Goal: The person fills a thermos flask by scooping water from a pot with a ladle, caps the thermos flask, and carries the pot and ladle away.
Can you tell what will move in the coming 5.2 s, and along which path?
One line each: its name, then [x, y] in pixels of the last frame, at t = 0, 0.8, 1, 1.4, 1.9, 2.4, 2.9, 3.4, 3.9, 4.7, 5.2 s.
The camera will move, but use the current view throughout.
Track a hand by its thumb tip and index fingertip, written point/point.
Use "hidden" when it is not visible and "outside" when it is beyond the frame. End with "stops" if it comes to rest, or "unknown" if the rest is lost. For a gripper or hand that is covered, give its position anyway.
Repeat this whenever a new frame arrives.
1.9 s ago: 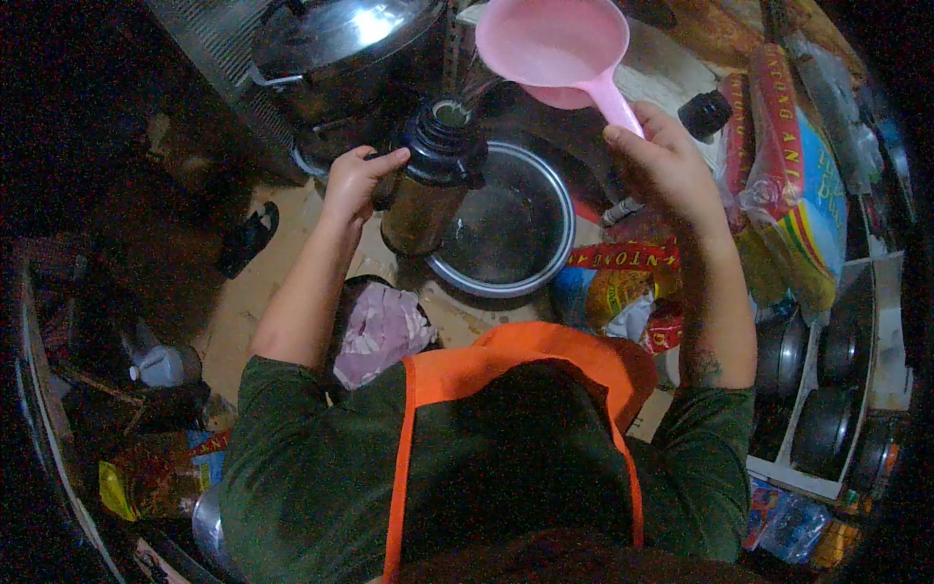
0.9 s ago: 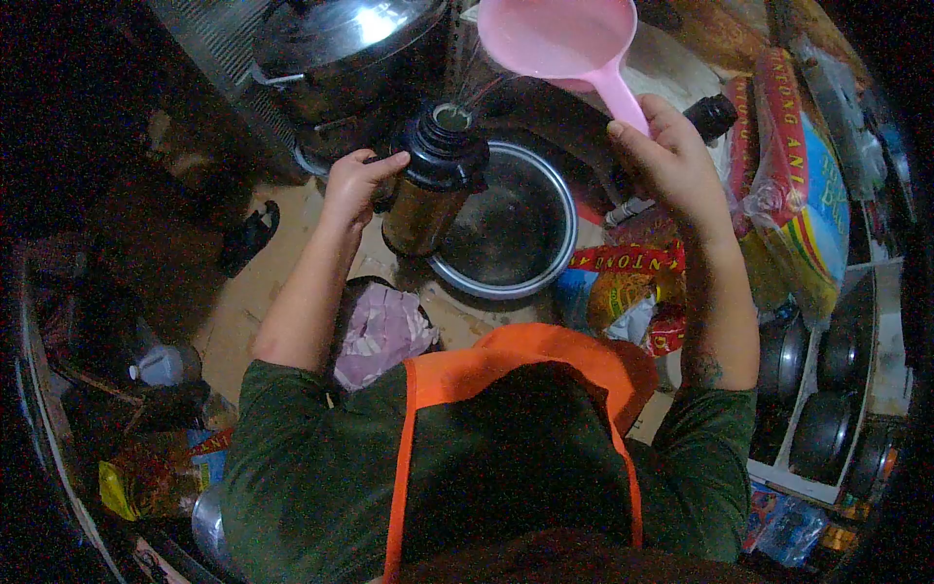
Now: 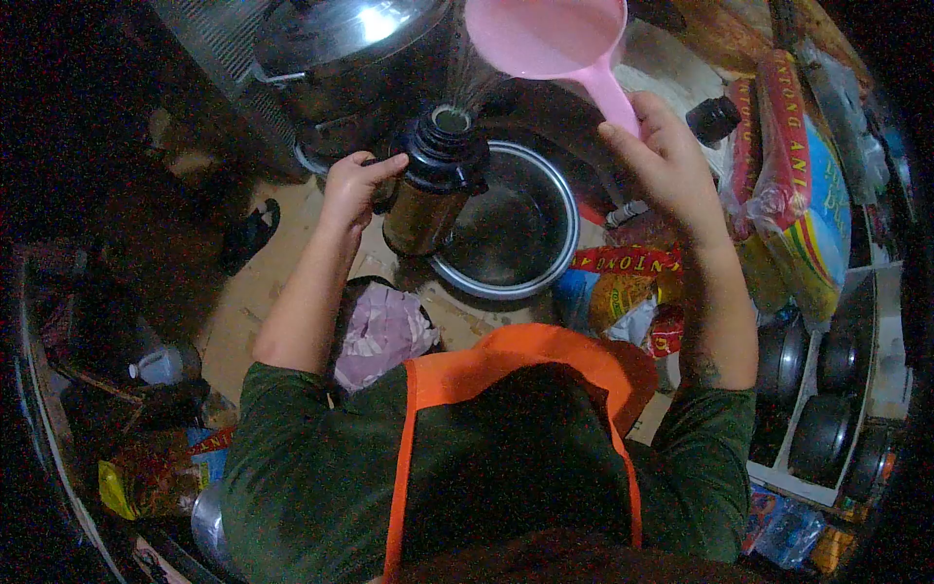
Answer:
steel thermos flask with black top: [436, 181] [433, 181] [433, 181] [431, 181] [430, 181] [432, 181] [429, 180] [436, 181] [430, 182] [411, 182] [415, 177]
pink plastic ladle: [549, 31] [527, 34] [523, 35] [520, 37] [511, 42] [501, 49] [478, 55] [534, 205] [531, 216] [475, 236] [502, 199]
left hand: [402, 159]/[388, 157] [400, 160]/[381, 157] [398, 160]/[387, 161] [396, 161]/[387, 161] [394, 160]/[385, 161] [394, 162]/[384, 163] [391, 163]/[384, 161] [395, 167]/[383, 169] [385, 184]/[377, 182] [362, 186]/[357, 184] [371, 177]/[364, 177]
right hand: [607, 131]/[613, 112] [587, 132]/[598, 113] [583, 133]/[594, 115] [580, 133]/[593, 116] [574, 142]/[591, 126] [563, 152]/[583, 135] [555, 162]/[569, 143] [550, 233]/[555, 233] [515, 216]/[521, 213] [509, 264]/[501, 253] [548, 236]/[547, 239]

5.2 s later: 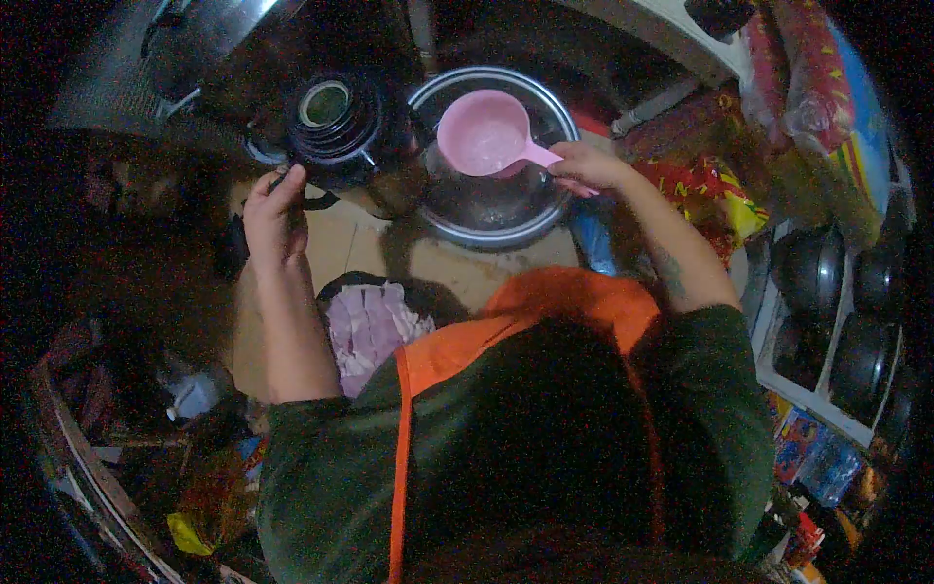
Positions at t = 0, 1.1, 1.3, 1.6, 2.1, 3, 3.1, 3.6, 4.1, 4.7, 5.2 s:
steel thermos flask with black top: [358, 147] [354, 165] [356, 164] [361, 164] [362, 163] [364, 164] [364, 163] [363, 167] [365, 161] stops
pink plastic ladle: [486, 134] outside outside outside outside outside outside [361, 5] [518, 122] [520, 168] [519, 164]
left hand: [300, 170]/[293, 172] [305, 183]/[300, 171] [309, 184]/[305, 172] [312, 184]/[308, 173] [311, 183]/[306, 172] [313, 182]/[308, 171] [314, 182]/[309, 171] [315, 184]/[310, 170] [315, 183]/[309, 173] [301, 180]/[297, 182] [294, 184]/[292, 178]
right hand: [553, 174]/[553, 175] [556, 149]/[539, 95] [547, 155]/[539, 98] [546, 148]/[539, 91] [550, 158]/[551, 108] [546, 161]/[553, 111] [544, 162]/[550, 113] [525, 193]/[538, 157] [561, 164]/[565, 155] [551, 199]/[553, 186] [583, 193]/[584, 185]

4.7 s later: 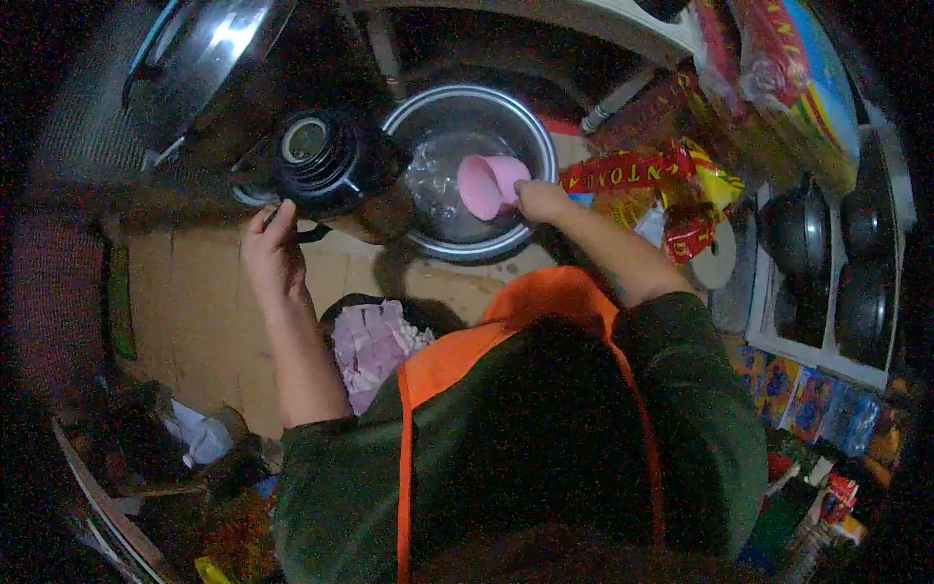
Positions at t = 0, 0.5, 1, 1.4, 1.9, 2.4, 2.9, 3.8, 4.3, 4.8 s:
steel thermos flask with black top: [341, 174] [341, 179] [337, 176] [333, 180] [319, 197] [325, 195] [345, 190] stops
small black thermos stopper: hidden hidden outside [186, 1] [241, 177] [233, 181] [305, 147] hidden hidden hidden
black thermos cup lid: [661, 6] [661, 6] [661, 6] [661, 6] [661, 6] [661, 6] [661, 6] [266, 87] [285, 144] [284, 152]
right hand: [523, 204]/[523, 193] [548, 186]/[548, 180] outside outside [290, 164]/[269, 132] [294, 167]/[279, 113] [276, 137]/[280, 83] [353, 88]/[257, 16] [252, 163]/[293, 101] [331, 170]/[245, 132]

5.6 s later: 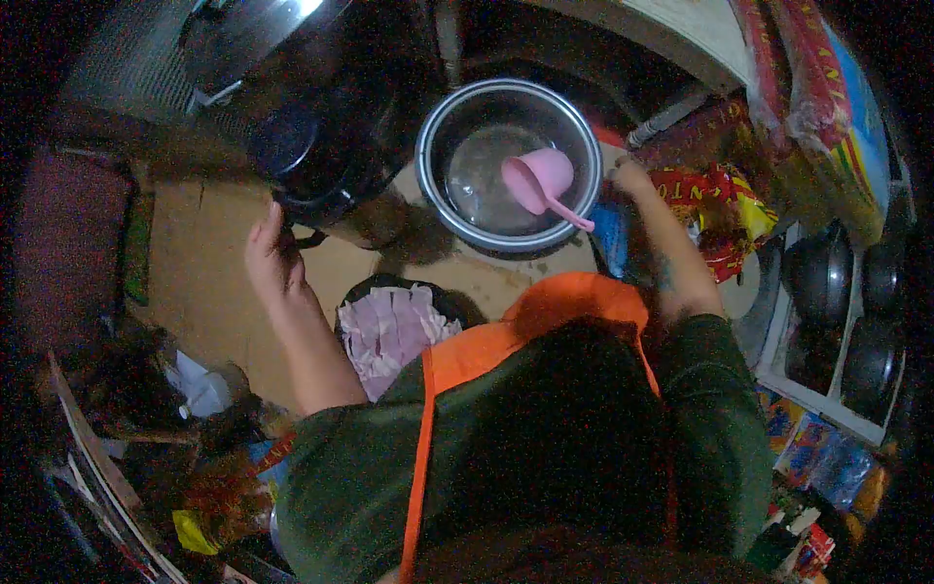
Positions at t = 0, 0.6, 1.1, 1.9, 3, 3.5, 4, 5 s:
steel thermos flask with black top: [337, 193] [335, 214] [326, 201] [378, 66] [438, 74] [424, 84] [401, 87] [401, 87]
pink plastic ladle: [539, 180] [539, 180] [539, 180] [539, 180] [539, 180] [539, 180] [546, 221] [558, 182]
round pot with silver rim: [508, 166] [504, 174] [499, 189] [505, 199] [505, 216] stops
black thermos cup lid: [287, 143] [296, 168] [283, 159] outside [420, 40] [414, 31] [401, 39] [401, 39]
lilac woven cloth potholder: [393, 333] [393, 333] [393, 333] [393, 333] [393, 333] [393, 333] [393, 333] [382, 197]
left hand: [276, 203]/[276, 217] [279, 223]/[277, 242] [260, 212]/[260, 230] [311, 32]/[311, 44] [378, 47]/[373, 52] [370, 41]/[364, 46] [380, 289]/[362, 264] [358, 172]/[366, 177]
right hand: [608, 180]/[612, 174] [586, 196]/[582, 216] [608, 284]/[619, 260] [578, 241]/[562, 251] [604, 368]/[618, 350] [599, 337]/[607, 322] [556, 267]/[565, 262] [584, 218]/[582, 214]

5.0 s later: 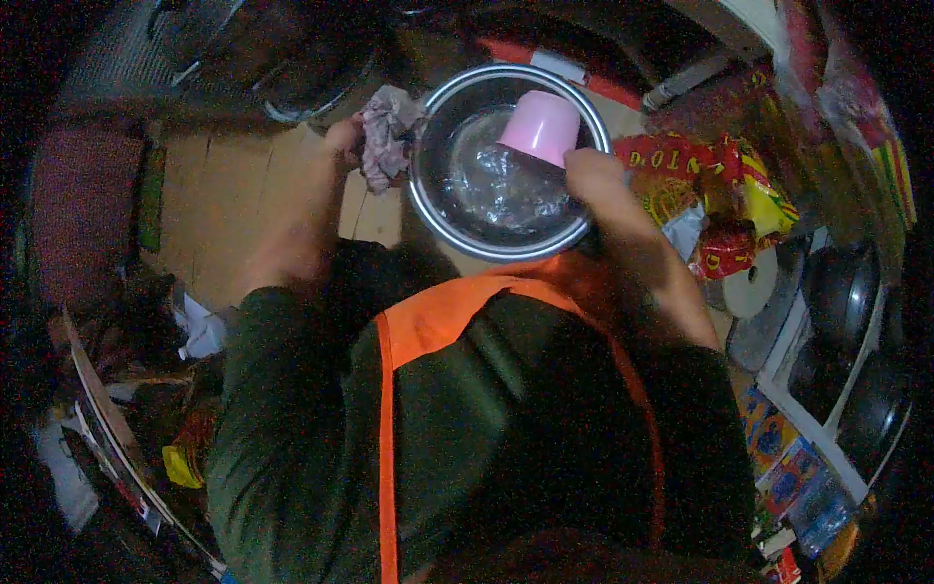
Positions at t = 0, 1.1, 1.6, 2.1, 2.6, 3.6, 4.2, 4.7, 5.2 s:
pink plastic ladle: [541, 128] [536, 147] [545, 141] [521, 139] [541, 170] [521, 160] [521, 154] [529, 184] [522, 208]
round pot with silver rim: [509, 164] [509, 164] [509, 164] [510, 171] [505, 173] [496, 178] [500, 182] stops
lilac woven cloth potholder: [388, 136] [408, 169] [401, 166] [417, 170] [418, 172] [412, 159] [417, 161] [422, 166] [425, 170]
left hand: [365, 111]/[374, 116] [404, 155]/[410, 156] [387, 155]/[398, 153] [429, 162]/[426, 157] [424, 161]/[428, 158] [419, 160]/[418, 148] [428, 161]/[424, 156] [433, 163]/[429, 160] [428, 173]/[429, 166]
right hand: [576, 171]/[576, 168] [580, 190]/[573, 174] [593, 188]/[590, 182] [578, 181]/[575, 179] [586, 205]/[596, 191] [569, 210]/[572, 195] [564, 197]/[564, 191] [574, 206]/[578, 203] [570, 216]/[582, 210]

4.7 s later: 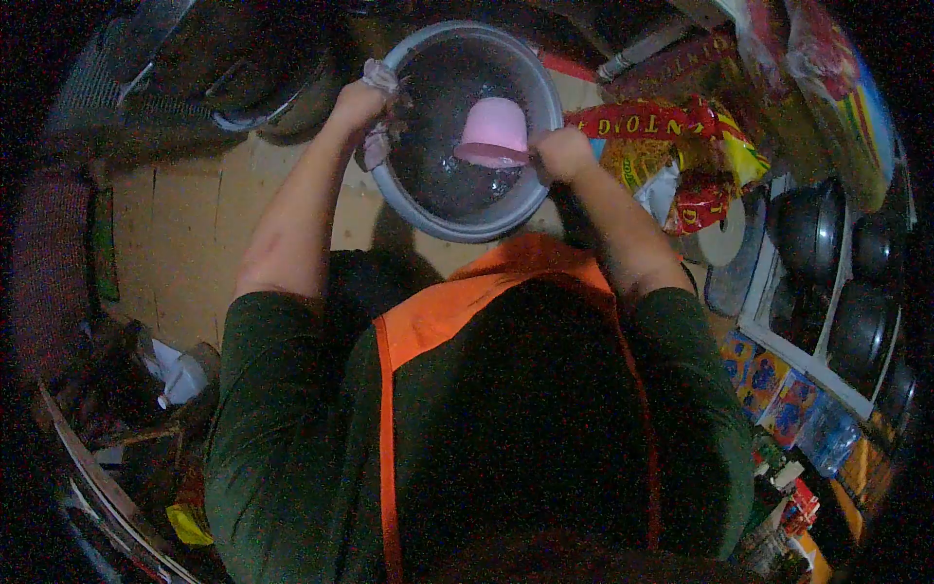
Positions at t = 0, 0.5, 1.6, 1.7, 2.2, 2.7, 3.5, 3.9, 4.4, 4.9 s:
pink plastic ladle: [493, 133] [486, 159] [528, 100] [550, 95] [850, 304] [882, 386] [815, 447] [823, 477] [813, 478] [801, 497]
round pot with silver rim: [463, 131] [466, 131] [560, 50] [578, 49] hidden [888, 363] [821, 408] [821, 431] [831, 450] [824, 445]
lilac woven cloth potholder: [381, 111] [385, 115] [373, 60] [344, 59] hidden hidden [851, 384] [851, 409] [856, 439] [846, 433]
left hand: [395, 105]/[390, 104] [390, 116]/[389, 110] [386, 29]/[388, 47] [335, 48]/[340, 29] unknown
right hand: [544, 151]/[547, 149] [539, 163]/[550, 158] [607, 142]/[614, 144] [618, 161]/[624, 162] [817, 392]/[801, 378] [855, 423]/[838, 421] [803, 469]/[794, 471] [810, 493]/[802, 492] [798, 492]/[796, 492] [788, 512]/[784, 512]

